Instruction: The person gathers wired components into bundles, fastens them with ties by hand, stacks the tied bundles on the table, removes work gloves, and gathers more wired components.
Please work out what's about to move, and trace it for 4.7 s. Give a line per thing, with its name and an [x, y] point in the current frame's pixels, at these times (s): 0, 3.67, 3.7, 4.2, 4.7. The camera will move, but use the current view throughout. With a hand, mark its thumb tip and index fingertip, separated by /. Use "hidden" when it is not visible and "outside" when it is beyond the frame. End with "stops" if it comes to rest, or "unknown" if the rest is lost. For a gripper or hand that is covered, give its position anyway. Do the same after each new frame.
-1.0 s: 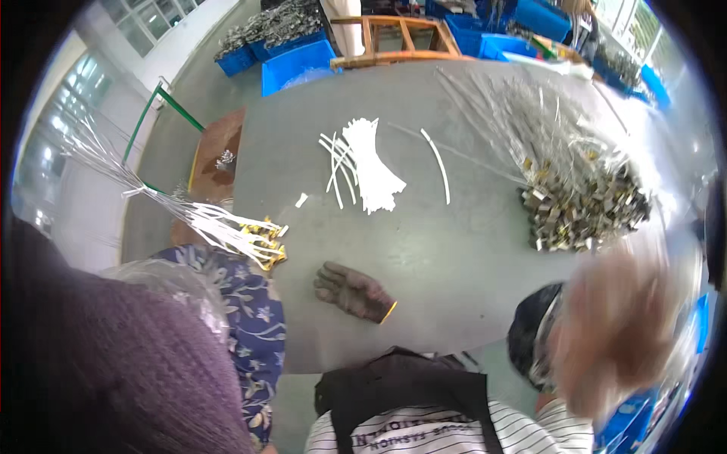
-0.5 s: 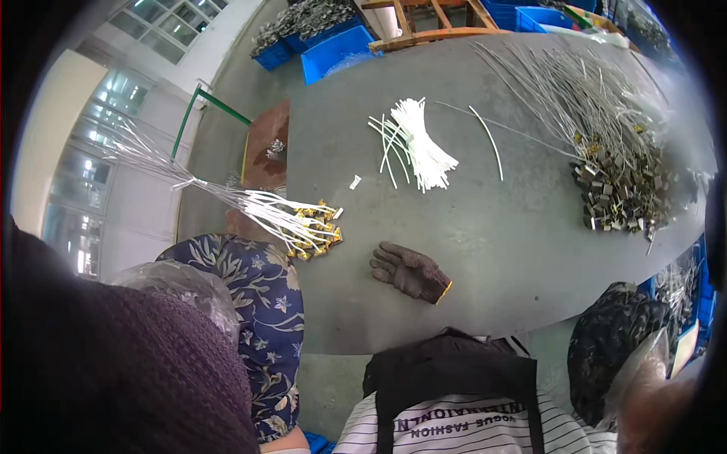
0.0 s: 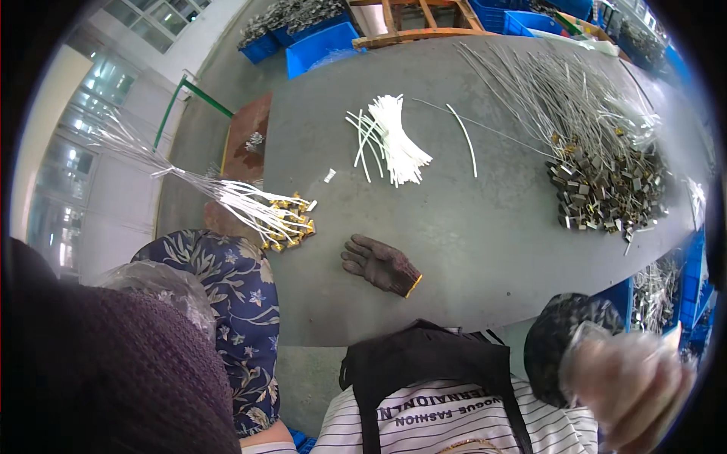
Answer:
dark work glove with yellow cuff: [383, 266] [385, 255] [376, 259] [427, 270] [431, 249]

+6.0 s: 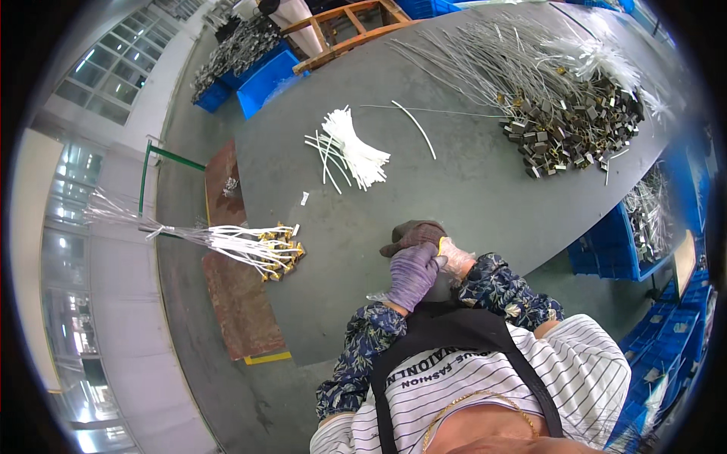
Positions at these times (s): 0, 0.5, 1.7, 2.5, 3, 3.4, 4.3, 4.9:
bunch of white tubes: [354, 149] [354, 149] [354, 149] [344, 159] [332, 165] [339, 212] [374, 242] [391, 209]
single curved white tube: [420, 127] [420, 127] [420, 127] [420, 127] [420, 127] [420, 127] [361, 181] hidden
left hand: [443, 257]/[432, 255] [462, 252]/[453, 250] [448, 247]/[443, 238] [346, 176]/[340, 184] [344, 188]/[326, 189] [352, 239]/[353, 250] [393, 237]/[386, 229] [417, 244]/[416, 249]
right hand: [395, 256]/[396, 243] [417, 239]/[401, 229] [414, 182]/[374, 199] [381, 167]/[387, 174] [337, 171]/[346, 152] [343, 162]/[349, 147] [416, 182]/[419, 174] [530, 208]/[533, 205]

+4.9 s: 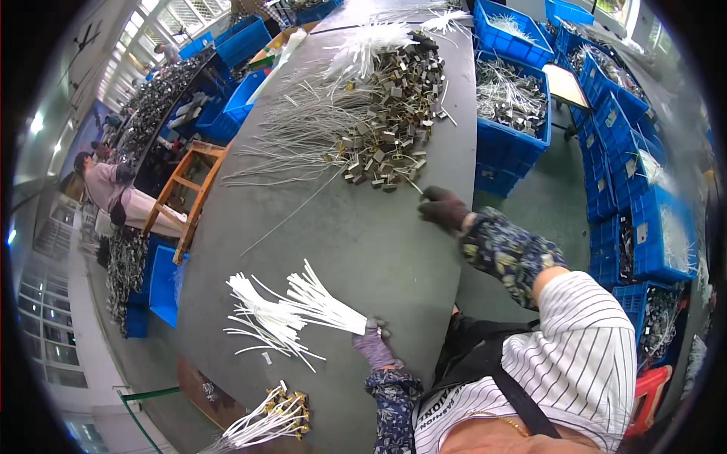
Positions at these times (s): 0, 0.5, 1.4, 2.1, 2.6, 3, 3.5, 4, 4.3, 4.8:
bunch of white tubes: [329, 310] [435, 223] [456, 158] [483, 149] [413, 132] [481, 125] [460, 170] [435, 186] [480, 147] [476, 138]
wire with metal block: [381, 167] [428, 185] [446, 177] [485, 213] [482, 214] [482, 213] [415, 231] [367, 251] [352, 238] [352, 238]
wire with metal block: hidden hidden hidden hidden [445, 169] [445, 169] [445, 169] [428, 176] [465, 170] [503, 200]
left hand: [372, 314]/[375, 318] [434, 254]/[440, 258] [426, 190]/[430, 190] [451, 198]/[450, 197] [381, 175]/[372, 180] [438, 196]/[440, 198] [427, 233]/[429, 239] [427, 246]/[427, 248] [452, 199]/[460, 196] [439, 183]/[439, 186]
right hand: [423, 204]/[423, 200] [462, 225]/[463, 214] [483, 202]/[477, 189] [531, 238]/[529, 242] [567, 242]/[567, 248] [558, 241]/[558, 245] [489, 231]/[477, 224] [475, 221]/[473, 213] [502, 210]/[502, 209] [588, 249]/[589, 254]

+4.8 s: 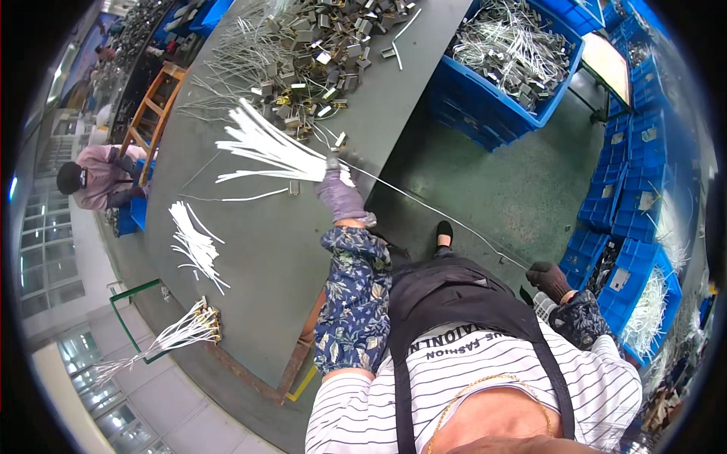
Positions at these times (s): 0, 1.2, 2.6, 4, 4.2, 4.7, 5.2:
bunch of white tubes: [284, 155] [243, 190] [291, 144] [233, 159] [229, 158] [313, 163] [263, 196]
wire with metal block: [403, 193] [257, 199] [260, 193] stops
wire with metal block: hidden hidden [395, 193] [377, 224] [376, 227] [367, 202] [295, 211]
left hand: [332, 153]/[339, 152] [275, 206]/[282, 216] [325, 145]/[333, 145] [272, 158]/[279, 158] [272, 158]/[278, 159] [371, 194]/[378, 192] [317, 206]/[322, 209]
right hand: [530, 275]/[531, 279] [329, 191]/[325, 163] [505, 263]/[505, 263] [529, 265]/[530, 261] [530, 266]/[531, 263] [472, 240]/[471, 237] [385, 230]/[374, 220]

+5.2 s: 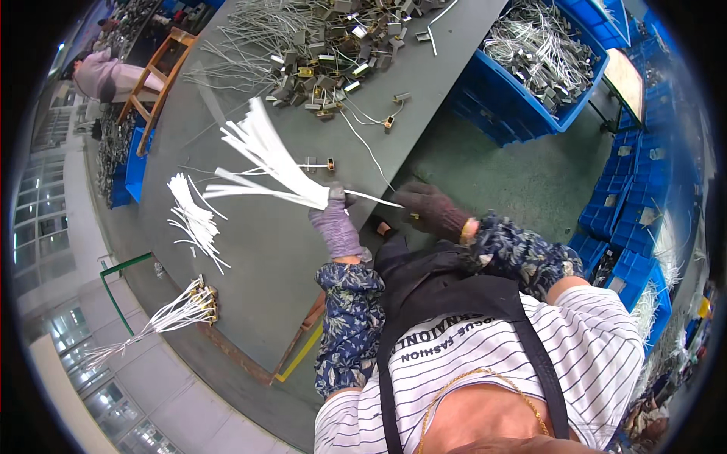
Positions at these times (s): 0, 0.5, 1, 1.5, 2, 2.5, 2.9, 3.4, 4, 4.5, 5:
bunch of white tubes: [278, 168] [234, 159] [318, 129] [227, 126] [249, 166] [235, 163] [245, 143] [249, 186] [253, 165] [327, 120] [345, 153]
wire with metal block: [318, 187] [247, 160] [238, 148] stops
wire with metal block: [358, 136] [360, 133] [407, 176] [400, 187] [402, 219] [394, 224] [390, 218] [357, 203] [271, 181] stops
wire with metal block: hidden hidden hidden hidden hidden hidden hidden hidden [351, 95] [372, 124] [381, 125]
left hand: [338, 183]/[341, 187] [269, 179]/[274, 188] [354, 136]/[368, 137] [280, 120]/[288, 120] [294, 169]/[299, 173] [274, 163]/[282, 161] [289, 157]/[298, 158] [313, 181]/[328, 177] [293, 186]/[298, 194] [362, 127]/[373, 130] [376, 170]/[387, 173]
right hand: [405, 215]/[395, 203] [402, 200]/[405, 193] [499, 258]/[500, 256] [519, 258]/[521, 264] [516, 259]/[518, 259] [520, 245]/[523, 250] [525, 247]/[526, 249] [481, 235]/[479, 234] [411, 108]/[406, 98] [433, 210]/[432, 200] [429, 176]/[423, 165]

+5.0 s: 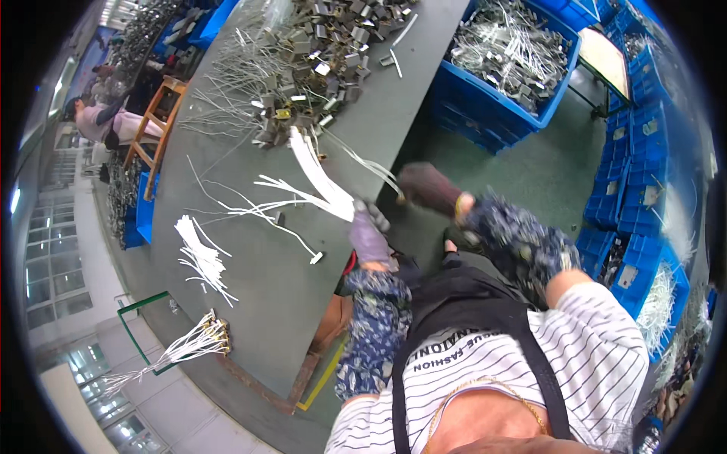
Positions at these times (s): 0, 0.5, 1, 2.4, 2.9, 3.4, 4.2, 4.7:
bunch of white tubes: [324, 187] [276, 181] [243, 179] [256, 210] [265, 187] [248, 174] [288, 222] [241, 240]
wire with metal block: [352, 155] [395, 216] [373, 216] [293, 197] [297, 211] hidden hidden hidden
wire with metal block: [346, 145] [343, 170] [343, 170] [344, 173] [390, 220] [378, 267] [379, 297] [367, 251]
left hand: [354, 199]/[367, 201] [317, 180]/[325, 178] [286, 185]/[295, 184] [298, 220]/[299, 223] [304, 193]/[315, 190] [288, 184]/[300, 183] [323, 236]/[334, 235] [270, 227]/[282, 220]
right hand: [405, 198]/[398, 188] [522, 277]/[523, 280] [511, 268]/[513, 270] [407, 247]/[400, 240] [526, 282]/[524, 277] [512, 273]/[512, 270] [531, 280]/[529, 277] [519, 272]/[517, 269]

